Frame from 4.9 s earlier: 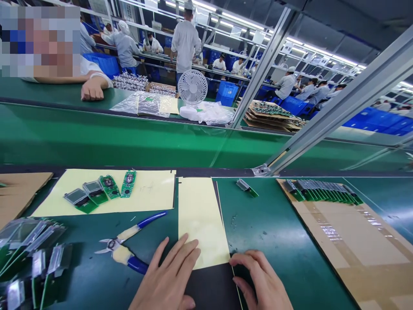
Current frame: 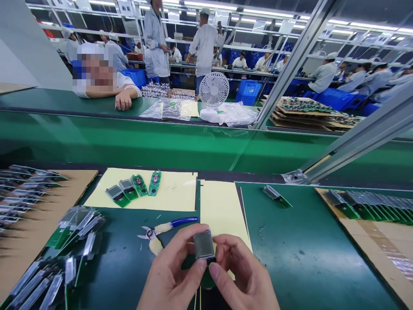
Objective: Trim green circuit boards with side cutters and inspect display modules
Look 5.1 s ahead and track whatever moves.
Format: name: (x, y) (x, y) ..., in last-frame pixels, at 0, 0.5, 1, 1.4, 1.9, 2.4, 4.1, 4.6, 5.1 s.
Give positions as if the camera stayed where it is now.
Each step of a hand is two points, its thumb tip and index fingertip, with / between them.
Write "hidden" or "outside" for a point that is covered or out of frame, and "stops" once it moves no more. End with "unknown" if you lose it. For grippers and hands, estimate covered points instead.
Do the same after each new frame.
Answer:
green circuit board with display module: (205, 256) (207, 256) (210, 261) (212, 260) (210, 261) (211, 263) (301, 214) stops
right hand: (211, 254)/(213, 246) (209, 256)/(212, 260) (209, 264)/(216, 266) (214, 252)/(222, 261) (212, 260)/(218, 260) (213, 257)/(218, 263) (292, 219)/(299, 206) unknown

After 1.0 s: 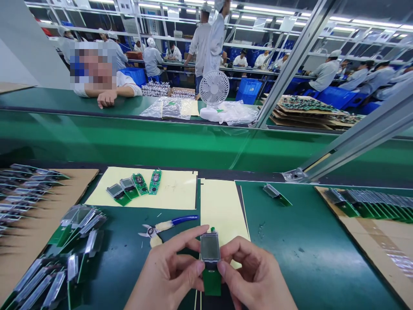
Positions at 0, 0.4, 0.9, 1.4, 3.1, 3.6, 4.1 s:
green circuit board with display module: (211, 258) (213, 257) (211, 258) (212, 260) (301, 212) stops
left hand: (210, 256)/(210, 226) (215, 249)/(212, 222) stops
right hand: (210, 261)/(216, 263) (215, 250)/(223, 258) (213, 257)/(219, 257) (214, 254)/(218, 260) (292, 217)/(300, 204) unknown

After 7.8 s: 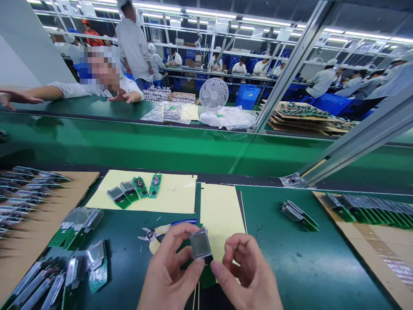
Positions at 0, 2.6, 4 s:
green circuit board with display module: (203, 255) (212, 265) (294, 218)
left hand: (209, 245)/(199, 227) (213, 253)/(205, 236) (118, 246)/(119, 236)
right hand: (212, 254)/(223, 248) (219, 259)/(222, 266) (271, 224)/(276, 218)

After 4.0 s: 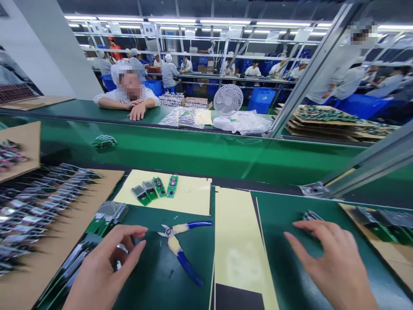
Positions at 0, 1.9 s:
left hand: (144, 238)/(143, 230) (257, 272)/(240, 244)
right hand: (292, 233)/(296, 227) (272, 293)/(259, 274)

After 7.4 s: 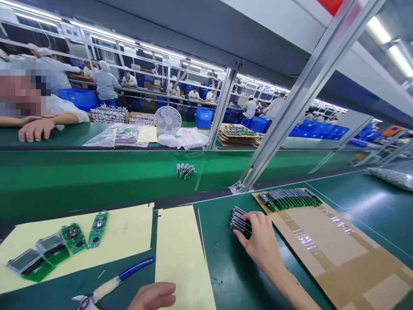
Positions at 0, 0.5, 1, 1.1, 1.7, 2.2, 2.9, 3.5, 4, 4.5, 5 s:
side cutters with blue and cream handles: (106, 289) hidden hidden hidden (101, 308) (141, 247) (142, 237) (144, 237) (151, 226) (148, 229) (141, 234)
bunch of green circuit boards: (186, 171) (197, 168) (205, 169) (202, 164) outside (51, 303) (84, 275) (85, 273) (76, 271) (74, 266) (84, 263)

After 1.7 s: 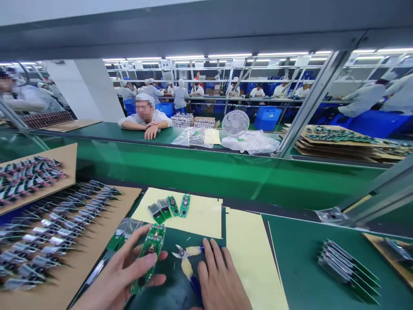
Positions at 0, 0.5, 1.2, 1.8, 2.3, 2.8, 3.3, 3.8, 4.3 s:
side cutters with blue and cream handles: (189, 260) (221, 232) (218, 224) (218, 224) (222, 218) (222, 219) (218, 220) (218, 228) (225, 217)
bunch of green circuit boards: (149, 254) (176, 239) (186, 231) (185, 231) (181, 226) (181, 223) (185, 223) (185, 221) (185, 227)
left hand: (160, 238)/(151, 222) (185, 223)/(176, 213) (194, 218)/(185, 211) (196, 220)/(187, 212) (190, 218)/(183, 210) (191, 210)/(182, 205) (197, 210)/(185, 206) (196, 213)/(187, 206) (192, 236)/(189, 210)
right hand: (177, 293)/(197, 275) (221, 240)/(226, 241) (220, 227)/(223, 232) (220, 227)/(225, 233) (220, 219)/(229, 232) (223, 222)/(230, 227) (222, 223)/(225, 229) (220, 230)/(224, 242) (230, 219)/(234, 222)

